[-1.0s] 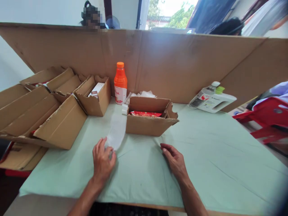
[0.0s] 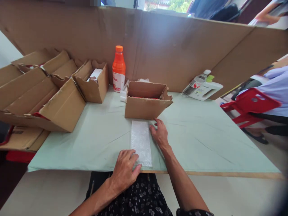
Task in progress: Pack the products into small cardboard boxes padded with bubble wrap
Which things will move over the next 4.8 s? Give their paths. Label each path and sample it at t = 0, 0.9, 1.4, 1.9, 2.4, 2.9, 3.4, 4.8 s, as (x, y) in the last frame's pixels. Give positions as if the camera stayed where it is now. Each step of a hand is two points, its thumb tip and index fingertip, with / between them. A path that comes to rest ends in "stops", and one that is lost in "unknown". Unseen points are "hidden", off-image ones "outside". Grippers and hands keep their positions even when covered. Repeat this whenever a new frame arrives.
cardboard box with red snack packets: (146, 101) (146, 101) (146, 101) (146, 101) (146, 101) (146, 101) (146, 101) (147, 91)
bubble wrap strip: (141, 143) (144, 142) (141, 143) (142, 137) (141, 134) (139, 142) (133, 147) (140, 107)
left hand: (138, 162)/(139, 158) (128, 120)/(126, 111) (138, 137)/(144, 134) (131, 154)/(133, 136) (135, 142)/(133, 132) (134, 145)/(135, 136) (133, 148)/(125, 137) (133, 105)/(140, 95)
right hand: (151, 125)/(152, 118) (156, 121)/(156, 114) (157, 176)/(146, 168) (149, 146)/(144, 145) (145, 151)/(140, 146) (147, 149)/(145, 141) (140, 151)/(136, 146) (147, 103)/(144, 104)

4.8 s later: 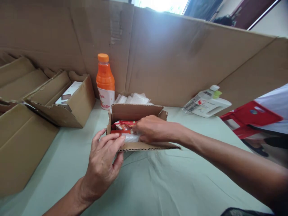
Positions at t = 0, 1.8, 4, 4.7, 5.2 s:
cardboard box with red snack packets: (139, 128) (139, 154) (236, 129) stops
bubble wrap strip: (130, 138) (135, 165) hidden hidden hidden
cardboard box with white carton: (65, 101) hidden (53, 175) (143, 145) (155, 138)
left hand: (117, 149)/(127, 137) (133, 164)/(123, 153) outside (115, 168)/(110, 147) (112, 114)/(116, 111)
right hand: (140, 136)/(135, 136) (167, 195)/(182, 157) (150, 213)/(142, 193) (159, 171)/(159, 157) (164, 156)/(163, 151)

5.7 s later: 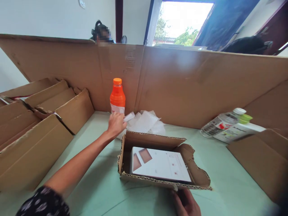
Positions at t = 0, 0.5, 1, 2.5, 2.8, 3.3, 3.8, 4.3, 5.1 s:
cardboard box with white carton: (161, 163) (159, 157) (161, 159) (152, 163) (141, 142) (141, 143) (150, 141) (148, 146) (148, 146)
short curled bubble wrap piece: (128, 118) outside outside stops
long bubble wrap strip: (116, 139) (116, 139) (119, 133) outside (152, 209) outside outside outside outside
left hand: (123, 122)/(124, 121) outside (118, 138)/(118, 133) (124, 189)/(118, 162) (123, 159)/(117, 143) (115, 190)/(110, 165) (126, 151)/(122, 138) outside outside
right hand: (171, 191)/(171, 184) (166, 189)/(169, 184) (165, 187)/(169, 183) (194, 206)/(184, 193) (170, 169)/(165, 162) outside (150, 215)/(143, 205) (138, 192)/(138, 179) outside

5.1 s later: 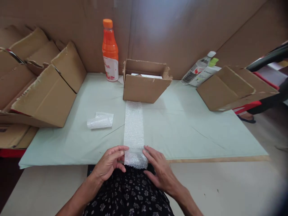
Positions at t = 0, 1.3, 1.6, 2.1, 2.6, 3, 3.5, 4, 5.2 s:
long bubble wrap strip: (134, 135) (135, 130) (134, 133) (133, 137) (132, 135) (130, 148) (135, 142) (140, 65) (133, 78)
left hand: (126, 150)/(129, 148) (128, 142)/(130, 136) (125, 144)/(129, 138) (126, 145)/(129, 140) (126, 143)/(124, 135) (131, 150)/(130, 139) (129, 147)/(136, 140) (130, 78)/(124, 64) (129, 86)/(128, 76)
right hand: (150, 163)/(143, 149) (140, 148)/(136, 142) (141, 149)/(138, 141) (142, 148)/(139, 141) (135, 142)/(134, 138) (134, 148)/(134, 139) (142, 141)/(140, 135) (146, 60)/(147, 61) (130, 71)/(130, 75)

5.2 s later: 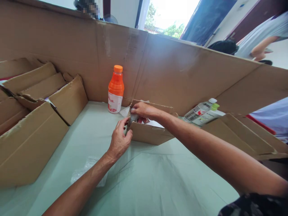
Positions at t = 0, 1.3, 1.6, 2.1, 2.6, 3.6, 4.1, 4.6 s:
cardboard box with white carton: (151, 127) (174, 145) (140, 149) (265, 215) outside outside hidden hidden
short curled bubble wrap piece: (88, 171) (88, 171) (88, 171) (88, 171) (88, 171) (88, 171) (94, 171) (115, 105)
long bubble wrap strip: (134, 118) (149, 139) (149, 139) (149, 139) hidden hidden hidden hidden
cardboard box with red snack packets: (29, 144) (29, 144) (29, 144) (29, 144) (29, 144) (29, 144) (29, 144) outside
left hand: (130, 130)/(130, 118) (143, 156)/(138, 140) (120, 165)/(116, 153) (230, 200)/(222, 175) outside/(261, 192) outside (84, 193)/(91, 173) outside
right hand: (132, 113)/(131, 116) (187, 167)/(186, 160) (166, 178)/(167, 164) outside outside outside (125, 186)/(126, 164) (115, 128)/(120, 117)

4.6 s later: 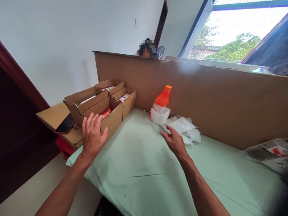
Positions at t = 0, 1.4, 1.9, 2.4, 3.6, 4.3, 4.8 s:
cardboard box with red snack packets: (106, 120) (176, 154) (174, 156) (177, 150) (179, 139) stops
long bubble wrap strip: hidden hidden (185, 124) (210, 171) (164, 201) outside outside
left hand: (104, 127)/(103, 117) (154, 162)/(148, 153) (152, 162)/(146, 155) (156, 158)/(150, 148) (152, 188)/(151, 189) unknown
right hand: (160, 132)/(163, 125) (203, 167)/(196, 165) (190, 122)/(187, 123) (220, 164)/(217, 170) (190, 198)/(182, 197) (163, 183)/(160, 169) (169, 171)/(169, 168)

